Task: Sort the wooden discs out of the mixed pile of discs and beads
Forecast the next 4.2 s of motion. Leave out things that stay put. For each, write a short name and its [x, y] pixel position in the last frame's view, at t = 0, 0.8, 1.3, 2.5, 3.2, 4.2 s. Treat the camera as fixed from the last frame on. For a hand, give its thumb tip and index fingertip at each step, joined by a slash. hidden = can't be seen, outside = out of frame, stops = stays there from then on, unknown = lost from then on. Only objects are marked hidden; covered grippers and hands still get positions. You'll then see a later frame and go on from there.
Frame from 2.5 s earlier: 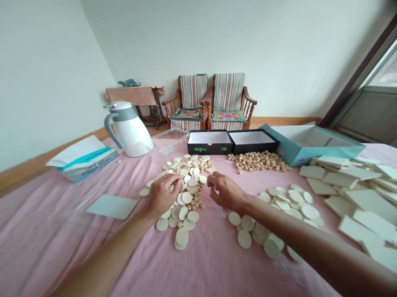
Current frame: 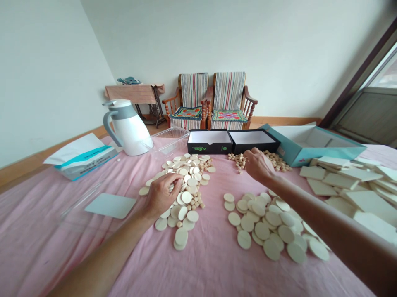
small wooden bead: [246, 157] [255, 179] [253, 175] hidden hidden hidden
small wooden bead: hidden hidden hidden [198, 192] [254, 156] hidden
right hand: [246, 162]/[243, 162] [231, 184]/[225, 182] [256, 177]/[252, 177] [206, 197]/[198, 195] [256, 160]/[252, 158] [244, 172]/[238, 170]

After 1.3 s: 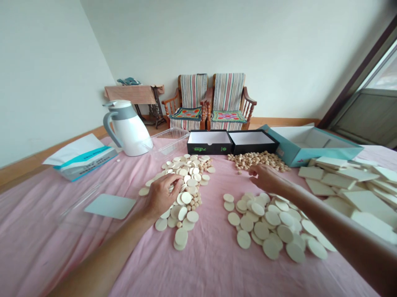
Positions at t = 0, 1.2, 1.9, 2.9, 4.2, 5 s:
small wooden bead: hidden [198, 193] [253, 156] hidden hidden hidden
right hand: [255, 177]/[252, 178] [206, 197]/[198, 196] [255, 161]/[251, 159] [243, 173]/[238, 171] [256, 158]/[250, 155] [201, 208]/[195, 207]

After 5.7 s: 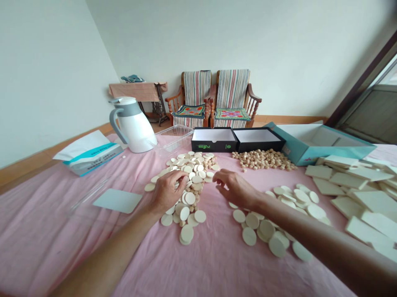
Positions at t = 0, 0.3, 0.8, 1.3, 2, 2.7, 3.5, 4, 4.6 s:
small wooden bead: hidden [193, 192] [237, 170] hidden hidden hidden hidden hidden hidden
left hand: [186, 178]/[189, 178] [186, 178]/[188, 178] [187, 177]/[189, 177] [186, 178]/[189, 177] [207, 156]/[204, 151] [206, 165]/[200, 164] [211, 169]/[212, 171] [199, 184]/[208, 180] [192, 190]/[200, 187]
right hand: [221, 184]/[215, 183] [201, 200]/[196, 197] [242, 174]/[237, 173] [248, 195]/[243, 194] [256, 217]/[243, 212] [254, 213]/[245, 212] [253, 214]/[245, 214] [254, 186]/[246, 186] [256, 164]/[249, 165]

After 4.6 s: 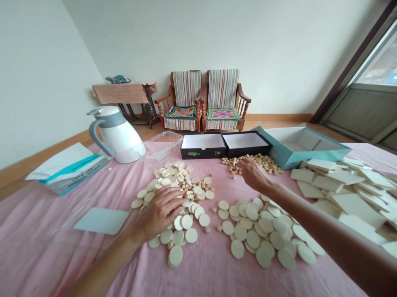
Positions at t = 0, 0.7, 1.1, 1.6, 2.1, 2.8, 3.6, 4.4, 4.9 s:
small wooden bead: hidden hidden hidden hidden hidden hidden hidden [208, 186] [243, 152]
left hand: [181, 207]/[189, 203] [177, 207]/[185, 203] [177, 207]/[185, 204] [176, 207]/[184, 204] [177, 207]/[185, 203] [177, 207]/[185, 204] [176, 207]/[185, 203] [176, 207]/[183, 204] [173, 201]/[179, 198]
right hand: [245, 172]/[238, 174] [229, 190]/[222, 191] [244, 163]/[240, 163] [237, 177]/[235, 180] [229, 166]/[223, 166] [246, 161]/[240, 162] [235, 174]/[230, 175] [216, 185]/[211, 186] [244, 157]/[240, 154]

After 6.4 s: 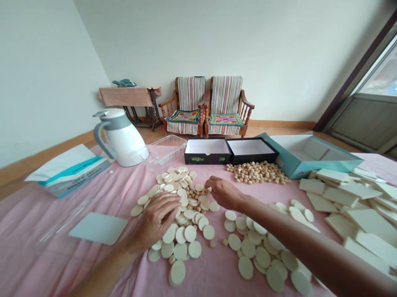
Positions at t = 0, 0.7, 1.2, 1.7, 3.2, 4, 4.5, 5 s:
small wooden bead: [207, 189] [250, 162] hidden hidden hidden hidden hidden hidden
small wooden bead: hidden hidden [202, 192] [226, 173] hidden hidden hidden hidden
round wooden disc: hidden hidden hidden hidden [212, 208] [212, 205] [238, 208] hidden
round wooden disc: [212, 187] [212, 187] [212, 187] [212, 187] [212, 187] [212, 187] [218, 188] [253, 214]
left hand: [176, 210]/[183, 207] [176, 209]/[183, 207] [176, 209]/[183, 207] [176, 209]/[183, 206] [207, 199]/[209, 201] [213, 209]/[215, 212] [219, 192]/[223, 189] [231, 203]/[235, 194]
right hand: [215, 191]/[207, 191] [253, 167]/[247, 166] [211, 194]/[204, 195] [233, 181]/[226, 180] [284, 215]/[277, 212] [287, 217]/[279, 213] stops

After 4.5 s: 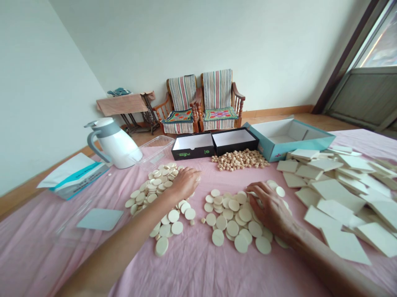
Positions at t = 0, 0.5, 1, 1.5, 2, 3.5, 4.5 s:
round wooden disc: [197, 177] [215, 193] stops
round wooden disc: [190, 214] [190, 214] [190, 214] [194, 215] [198, 216] hidden hidden
left hand: [198, 181]/[202, 178] [205, 188]/[210, 181] [189, 195]/[191, 194] [213, 208]/[217, 203] [203, 216]/[206, 218] [193, 226]/[196, 225] [219, 224]/[222, 227]
right hand: [251, 194]/[245, 193] [251, 195]/[245, 193] [251, 195]/[246, 194] [251, 196]/[246, 194] [258, 191]/[255, 185] [259, 191]/[255, 187] [258, 191]/[253, 188]

